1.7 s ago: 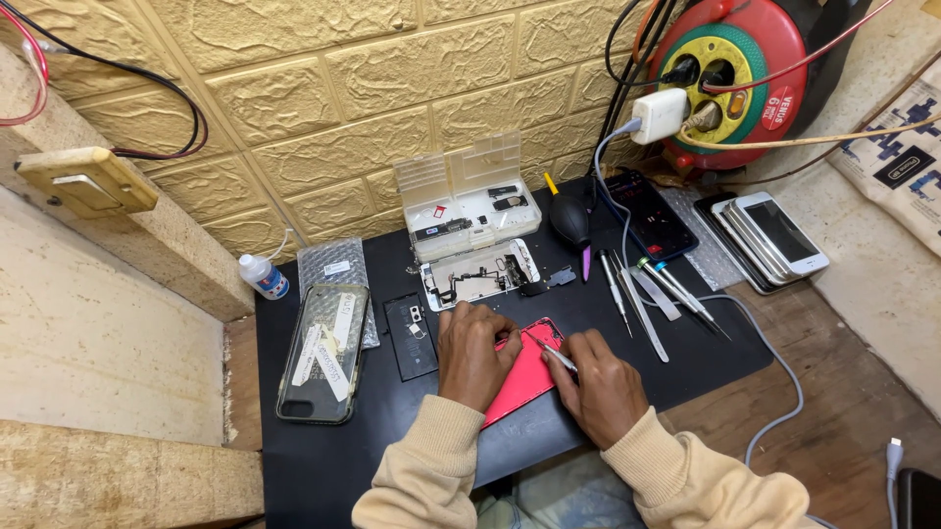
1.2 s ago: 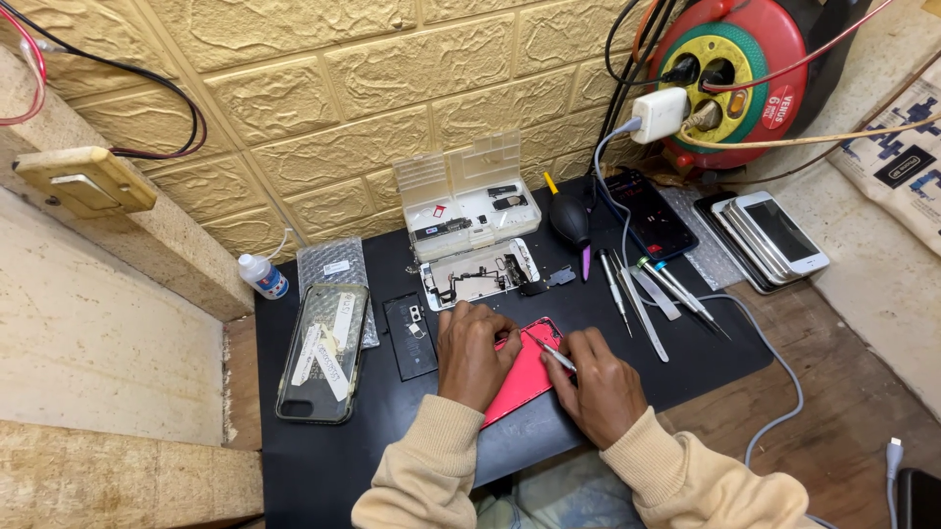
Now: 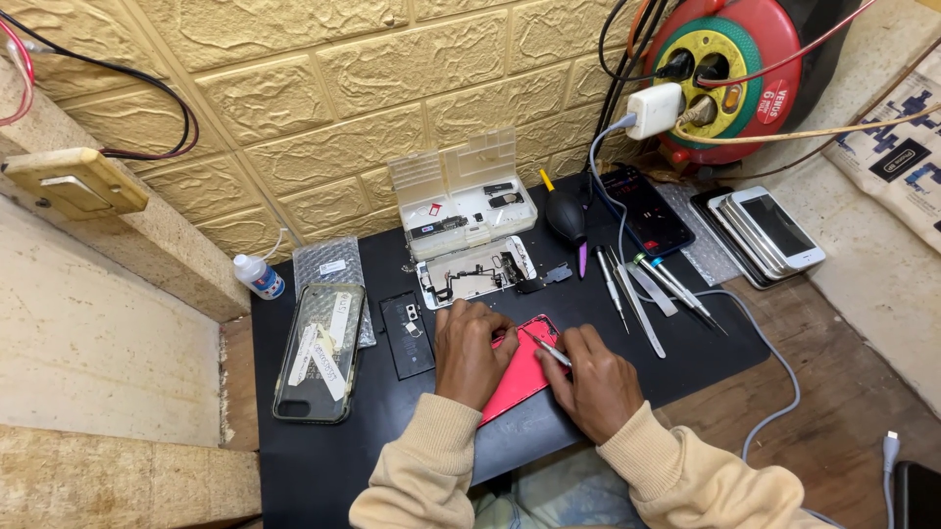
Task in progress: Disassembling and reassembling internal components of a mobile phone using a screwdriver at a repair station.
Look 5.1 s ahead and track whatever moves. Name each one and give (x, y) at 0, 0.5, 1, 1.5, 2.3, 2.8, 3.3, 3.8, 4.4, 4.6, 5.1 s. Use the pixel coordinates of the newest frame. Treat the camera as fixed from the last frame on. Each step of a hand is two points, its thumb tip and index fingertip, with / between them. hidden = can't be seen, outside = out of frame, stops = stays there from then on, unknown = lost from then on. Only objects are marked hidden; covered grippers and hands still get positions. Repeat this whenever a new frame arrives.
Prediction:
silver screwdriver with red cap: (562, 357) (561, 357) (562, 356) (564, 357) (639, 284) (637, 290) (637, 291) (631, 287) (636, 297) stops
left hand: (512, 328)/(510, 330) (513, 329)/(511, 331) (513, 330)/(510, 332) (512, 328)/(509, 331) (515, 359)/(494, 334) (489, 422)/(440, 371) (481, 413)/(438, 368) stops
right hand: (540, 354)/(567, 359) (542, 352)/(565, 354) (543, 350)/(566, 356) (545, 349)/(567, 358) (648, 297)/(646, 294) (644, 298)/(645, 291) (643, 303)/(647, 292) (637, 300)/(641, 286) (545, 389)/(527, 320) (542, 385)/(530, 327) (551, 284)/(539, 261)

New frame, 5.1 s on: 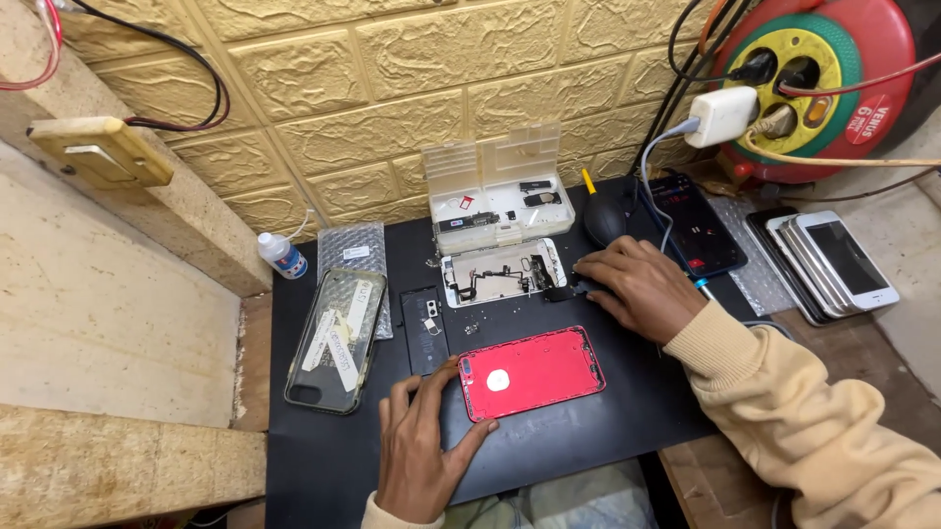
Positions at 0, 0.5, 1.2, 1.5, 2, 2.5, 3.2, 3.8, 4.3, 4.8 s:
black charging port flex cable: (565, 291) (565, 292) (563, 291) (570, 286) (570, 306) (537, 303) (526, 311) (515, 309) (511, 307) (497, 293)
left hand: (496, 422)/(457, 367) (496, 420)/(456, 367) (495, 420)/(457, 367) (495, 420)/(455, 365) (512, 377)/(497, 350) (536, 306)/(537, 310) (530, 313)/(529, 314) (515, 311)/(516, 312) (511, 308)/(511, 308) (497, 293)/(497, 291)
right hand: (588, 295)/(577, 269) (588, 295)/(579, 275) (588, 298)/(579, 276) (597, 291)/(588, 272) (610, 313)/(596, 283) (568, 349)/(569, 300) (583, 293)/(581, 283) (532, 386)/(536, 392) (523, 394)/(537, 398) (521, 392)/(532, 394)

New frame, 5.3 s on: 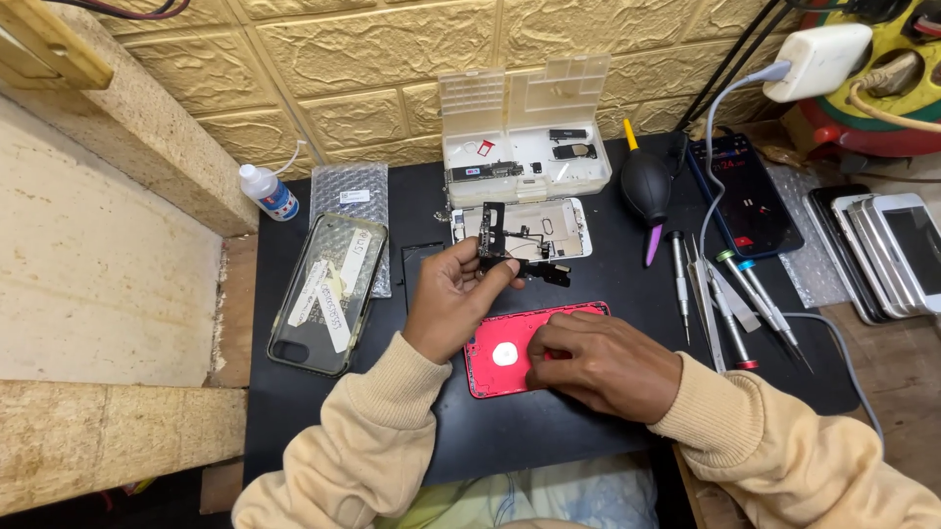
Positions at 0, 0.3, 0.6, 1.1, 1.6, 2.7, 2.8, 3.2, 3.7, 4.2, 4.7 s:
black charging port flex cable: (515, 262) (516, 263) (515, 263) (512, 261) (499, 250) (506, 253) (507, 253) (509, 256) (505, 254) (503, 254) (514, 258)
right hand: (537, 377)/(543, 383) (533, 373)/(540, 380) (537, 367)/(545, 374) (527, 376)/(538, 381) (577, 249)/(580, 246) (562, 373)/(568, 380) (556, 374)/(564, 381) (560, 362)/(571, 370) (545, 362)/(562, 364) (577, 249)/(585, 248) (577, 244)/(575, 245)

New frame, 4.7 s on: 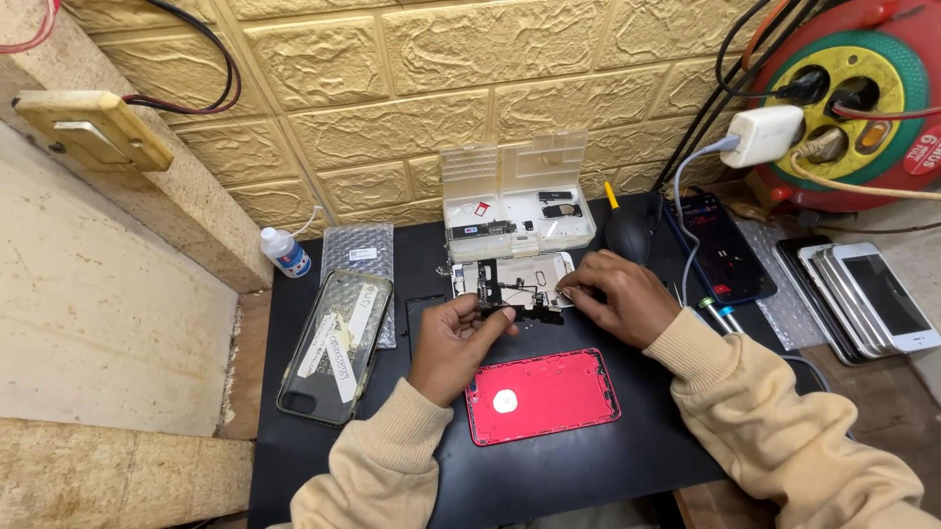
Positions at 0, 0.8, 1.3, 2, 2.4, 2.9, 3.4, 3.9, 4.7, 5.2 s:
black charging port flex cable: (510, 304) (550, 347) (573, 328) (588, 372) (587, 372) (588, 367) stops
left hand: (510, 313)/(507, 318) (544, 366)/(541, 373) (558, 360)/(550, 316) (573, 400)/(569, 373) (568, 397)/(562, 377) (562, 384)/(559, 368) (562, 381)/(559, 364) (561, 377)/(560, 362) (557, 379)/(556, 364) (550, 375)/(550, 366)
right hand: (567, 291)/(566, 291) (581, 341)/(570, 332) (615, 360)/(602, 323) (607, 406)/(602, 385) (605, 422)/(597, 388) (606, 422)/(599, 389) (606, 420)/(599, 387) (628, 405)/(614, 376) (611, 411)/(610, 385) (609, 423)/(615, 396)

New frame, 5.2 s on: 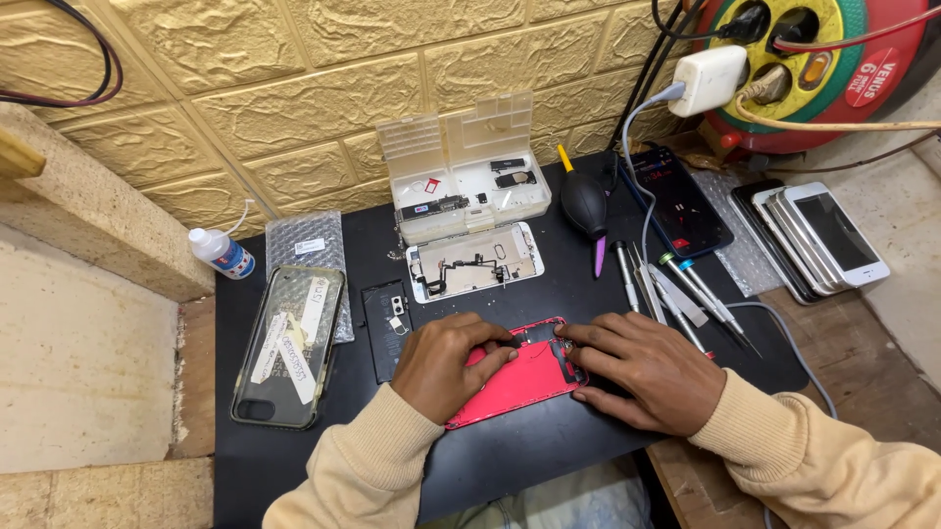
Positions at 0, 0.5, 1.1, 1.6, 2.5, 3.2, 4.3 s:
left hand: (511, 352)/(512, 342) (568, 389)/(548, 339) (576, 413)/(569, 348) (580, 418)/(567, 349) (582, 423)/(571, 355) (575, 400)/(577, 348) (577, 414)/(575, 353)
right hand: (573, 394)/(577, 365) (571, 393)/(567, 356) (594, 378)/(571, 341) (595, 374)/(576, 362) (579, 343)/(564, 323) (596, 378)/(579, 371) (593, 343)/(566, 322)

